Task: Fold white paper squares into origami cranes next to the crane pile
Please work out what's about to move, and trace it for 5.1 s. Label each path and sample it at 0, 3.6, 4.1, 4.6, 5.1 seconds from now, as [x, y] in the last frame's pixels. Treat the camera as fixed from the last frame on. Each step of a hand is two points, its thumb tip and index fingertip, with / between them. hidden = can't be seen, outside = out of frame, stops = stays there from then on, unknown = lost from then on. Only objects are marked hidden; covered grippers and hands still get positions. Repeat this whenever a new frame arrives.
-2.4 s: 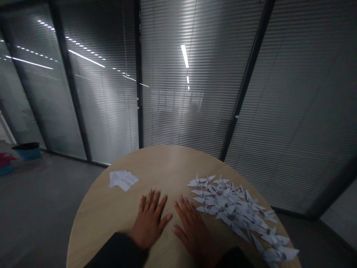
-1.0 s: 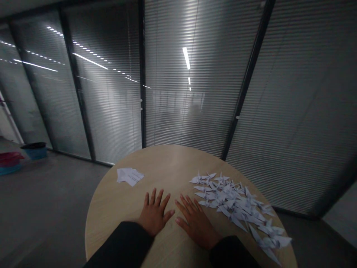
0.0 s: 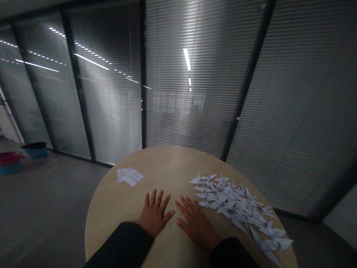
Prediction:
left hand: [174, 212]/[171, 196] [143, 182]/[140, 171] [132, 172]/[129, 165] [165, 184]/[167, 172] [164, 177]/[170, 166]

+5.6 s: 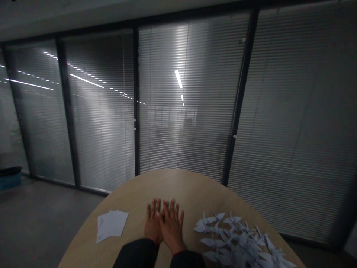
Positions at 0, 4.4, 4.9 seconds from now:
left hand: [163, 220]/[167, 203] [151, 259]/[153, 253] outside/[162, 248]

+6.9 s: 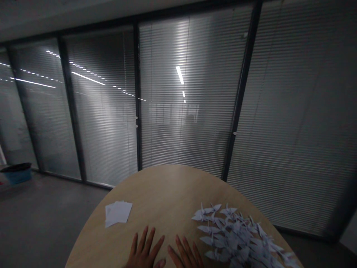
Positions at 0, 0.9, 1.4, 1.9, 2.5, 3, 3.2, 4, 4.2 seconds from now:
white paper square with printed text: hidden hidden hidden hidden [124, 210] [124, 211] [124, 211] [133, 212] [162, 232]
left hand: [161, 261]/[163, 238] [162, 260]/[163, 238] [161, 261]/[163, 239] [156, 248]/[159, 230] [127, 218]/[125, 210] [127, 218]/[127, 214] [126, 217]/[127, 213] [136, 214]/[138, 210] [153, 220]/[158, 224]
right hand: outside/[167, 247] outside/[168, 247] outside/[167, 247] outside/[169, 244] [174, 266]/[171, 242] [175, 264]/[174, 242] [175, 265]/[174, 242] [176, 263]/[173, 240] [179, 258]/[180, 233]

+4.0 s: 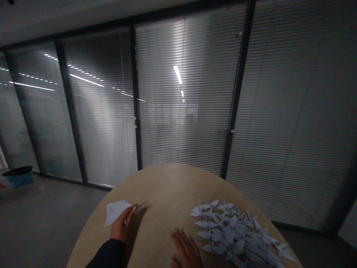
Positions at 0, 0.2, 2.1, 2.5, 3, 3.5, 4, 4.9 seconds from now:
white paper square with printed text: [132, 209] [160, 227] [170, 245] [171, 241] [167, 238] stops
left hand: [135, 211]/[137, 208] [151, 216]/[156, 220] [164, 222]/[179, 227] [166, 222]/[178, 227] [165, 223]/[169, 229] stops
right hand: [174, 256]/[171, 234] [177, 251]/[177, 227] [179, 242]/[179, 227] [180, 240]/[178, 240] [179, 247]/[173, 241] [180, 257]/[172, 243] [178, 256]/[170, 245] [177, 254]/[171, 247]

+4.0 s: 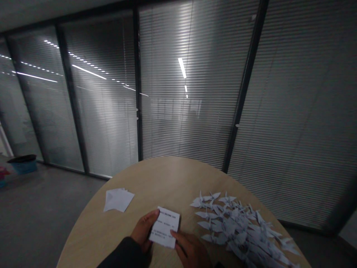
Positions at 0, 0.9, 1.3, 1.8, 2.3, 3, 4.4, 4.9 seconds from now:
white paper square with printed text: [166, 227] [166, 228] [166, 228] [167, 229] [169, 232] [170, 237] [177, 242] [178, 245]
left hand: [163, 211]/[166, 218] [163, 209]/[167, 217] [164, 209]/[168, 219] [166, 212]/[170, 220] [170, 218]/[175, 226] unknown
right hand: [177, 244]/[169, 233] [176, 241]/[170, 235] [176, 241]/[170, 235] [176, 240]/[171, 235] [178, 237]/[174, 237] [179, 233]/[181, 237] [182, 233]/[181, 236] [180, 229]/[180, 237]

